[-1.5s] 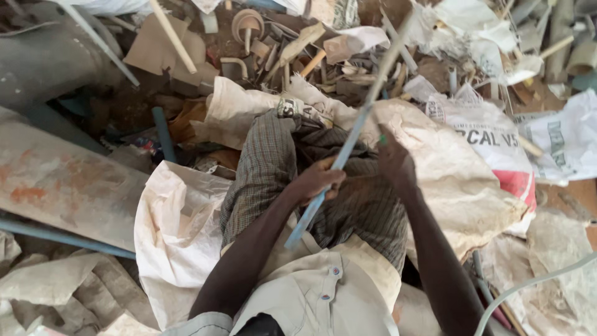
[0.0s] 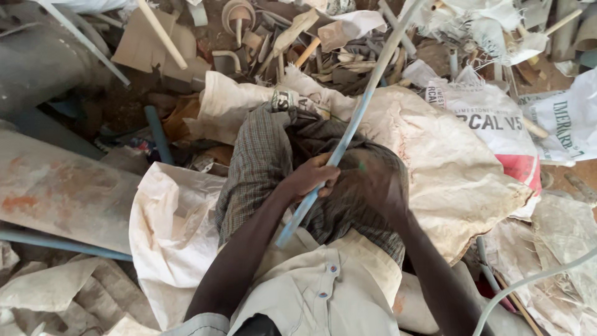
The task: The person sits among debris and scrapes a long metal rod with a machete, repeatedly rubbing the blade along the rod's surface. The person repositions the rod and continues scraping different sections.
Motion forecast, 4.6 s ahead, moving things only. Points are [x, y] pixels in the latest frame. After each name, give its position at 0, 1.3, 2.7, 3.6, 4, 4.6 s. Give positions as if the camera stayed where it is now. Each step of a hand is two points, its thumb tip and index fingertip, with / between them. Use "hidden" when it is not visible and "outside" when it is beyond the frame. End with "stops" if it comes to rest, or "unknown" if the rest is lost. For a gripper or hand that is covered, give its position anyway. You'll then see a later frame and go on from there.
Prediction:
long light blue rod: [355, 123] [345, 120] [334, 112] stops
green-handled machete: [357, 161] [378, 108] [346, 135] [329, 143] [343, 153] [353, 135]
left hand: [338, 173]/[341, 169] [337, 169]/[335, 151] [333, 161]/[326, 142] [332, 160]/[326, 142] [329, 158]/[324, 140] [327, 162]/[324, 148]
right hand: [363, 163]/[363, 146] [386, 138]/[389, 122] [362, 162]/[359, 142] [350, 163]/[348, 141] [353, 159]/[350, 139] [366, 151]/[361, 132]

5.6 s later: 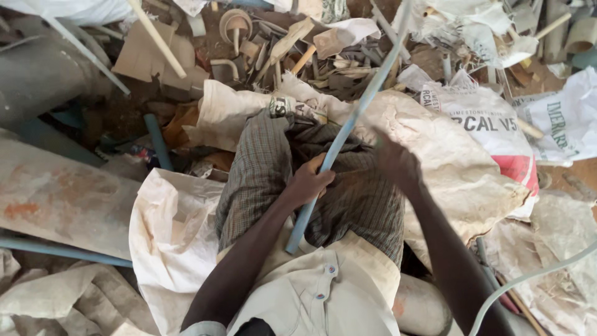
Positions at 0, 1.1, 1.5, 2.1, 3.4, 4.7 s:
long light blue rod: [349, 126] [351, 134] [349, 127] [301, 127] [277, 160] [274, 153]
green-handled machete: [371, 133] [401, 98] [393, 100] [351, 113] [325, 133] [298, 136]
left hand: [333, 175]/[330, 156] [330, 176]/[329, 156] [324, 178]/[328, 156] [253, 199]/[256, 180] [233, 228]/[231, 204] [230, 227]/[224, 200]
right hand: [378, 148]/[382, 132] [403, 131]/[407, 114] [396, 135]/[402, 119] [349, 143]/[353, 126] [327, 154]/[333, 138] [303, 157]/[303, 138]

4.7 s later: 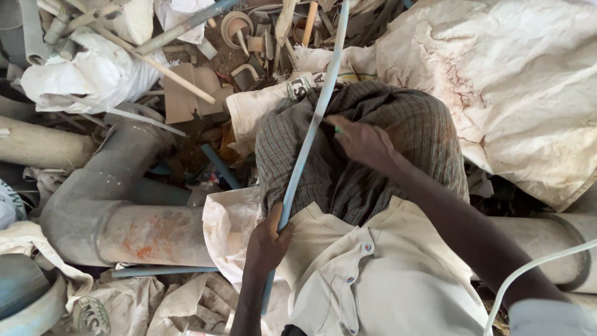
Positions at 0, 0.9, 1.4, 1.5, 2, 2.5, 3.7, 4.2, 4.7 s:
green-handled machete: [325, 120] [327, 120] [327, 130] [343, 97] [335, 116] [333, 116] [328, 130] [325, 132] [318, 131]
left hand: [291, 225]/[280, 204] [289, 229]/[280, 208] [287, 230]/[278, 208] [287, 231]/[278, 209] [286, 230]/[279, 208] [285, 228]/[278, 207] [284, 229]/[276, 206] [282, 226]/[281, 204] [274, 224]/[282, 208]
right hand: [337, 139]/[331, 120] [342, 139]/[338, 119] [343, 137]/[340, 120] [353, 113]/[352, 94] [347, 135]/[342, 119] [344, 130]/[344, 115] [342, 145]/[342, 124] [341, 146]/[339, 129] [332, 139]/[335, 119]

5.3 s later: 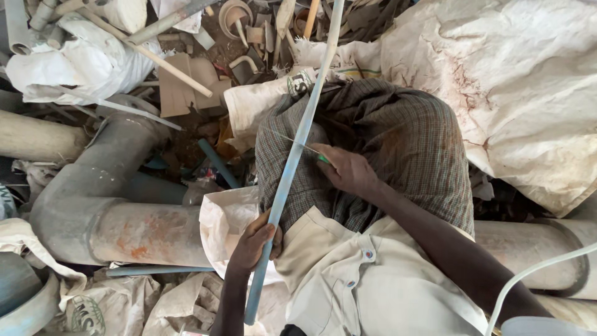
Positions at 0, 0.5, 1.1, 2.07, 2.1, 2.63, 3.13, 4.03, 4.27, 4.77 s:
green-handled machete: [302, 146] [307, 156] [330, 112] [326, 127] [327, 112] [338, 107] [346, 103] [323, 122] [354, 79] [347, 92]
left hand: [272, 224]/[284, 213] [276, 233]/[277, 212] [265, 245]/[254, 223] [260, 238]/[251, 220] [259, 238]/[250, 220] stops
right hand: [325, 155]/[320, 137] [325, 167]/[322, 147] [346, 138]/[347, 122] [342, 141]/[347, 123] [345, 134]/[350, 115] [354, 126]/[357, 110] [361, 122]/[365, 107] [339, 139]/[338, 120] [362, 106]/[370, 81] [360, 114]/[367, 91]

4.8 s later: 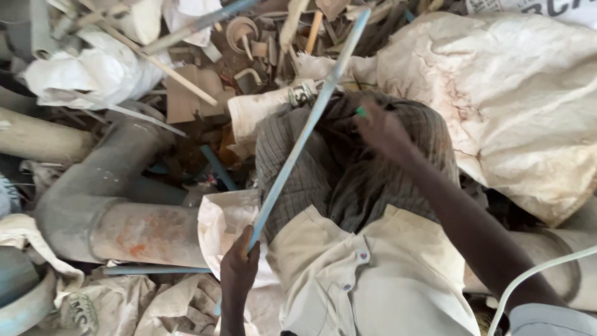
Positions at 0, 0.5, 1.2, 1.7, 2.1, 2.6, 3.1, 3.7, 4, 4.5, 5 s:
long light blue rod: [293, 157] [294, 152] [285, 150] [281, 154] [280, 148] [287, 151] [285, 155] [284, 159] [283, 154] stops
green-handled machete: [347, 97] [345, 102] [320, 157] [286, 175] [315, 143] [318, 144] [313, 157] [286, 177] [316, 127] [316, 120] [319, 109]
left hand: [257, 241]/[248, 224] [259, 241]/[250, 223] [264, 231]/[251, 214] [264, 230]/[252, 212] [256, 227]/[245, 211] [265, 230]/[264, 228] [263, 224]/[262, 215] [267, 223]/[269, 235] stops
right hand: [359, 118]/[366, 96] [355, 125]/[358, 113] [332, 169]/[333, 150] [319, 190]/[310, 172] [330, 161]/[329, 143] [331, 160]/[329, 142] [326, 174]/[324, 154] [316, 195]/[310, 177] [328, 141]/[324, 129] [333, 133]/[339, 124] [332, 126]/[331, 114]

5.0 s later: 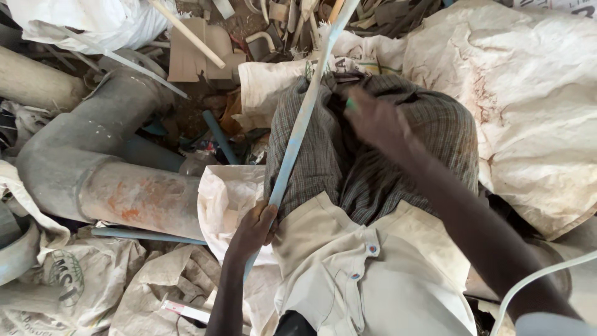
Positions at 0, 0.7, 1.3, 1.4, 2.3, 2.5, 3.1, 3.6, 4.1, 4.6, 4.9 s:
long light blue rod: [298, 133] [300, 140] [297, 138] [298, 133] [298, 134] [300, 136] [297, 135] [307, 140] [303, 143] [305, 140] [308, 141]
green-handled machete: [340, 93] [314, 151] [323, 137] [341, 89] [319, 145] [349, 75] [343, 50] [354, 59] [353, 97] [343, 108] [336, 120]
left hand: [274, 204]/[277, 216] [277, 207]/[279, 217] [278, 205]/[275, 201] [278, 204]/[274, 201] [282, 203]/[277, 198] [282, 205]/[276, 202] [279, 205]/[279, 205] [284, 209]/[276, 203] [284, 208]/[273, 195] stops
right hand: [351, 113]/[351, 100] [330, 158]/[327, 143] [336, 144]/[332, 128] [354, 102]/[358, 88] [341, 153]/[339, 138] [355, 88]/[356, 71] [362, 81]/[368, 68] [367, 89]/[372, 78] [369, 110]/[376, 94] [355, 122]/[361, 105] [352, 144]/[354, 126]

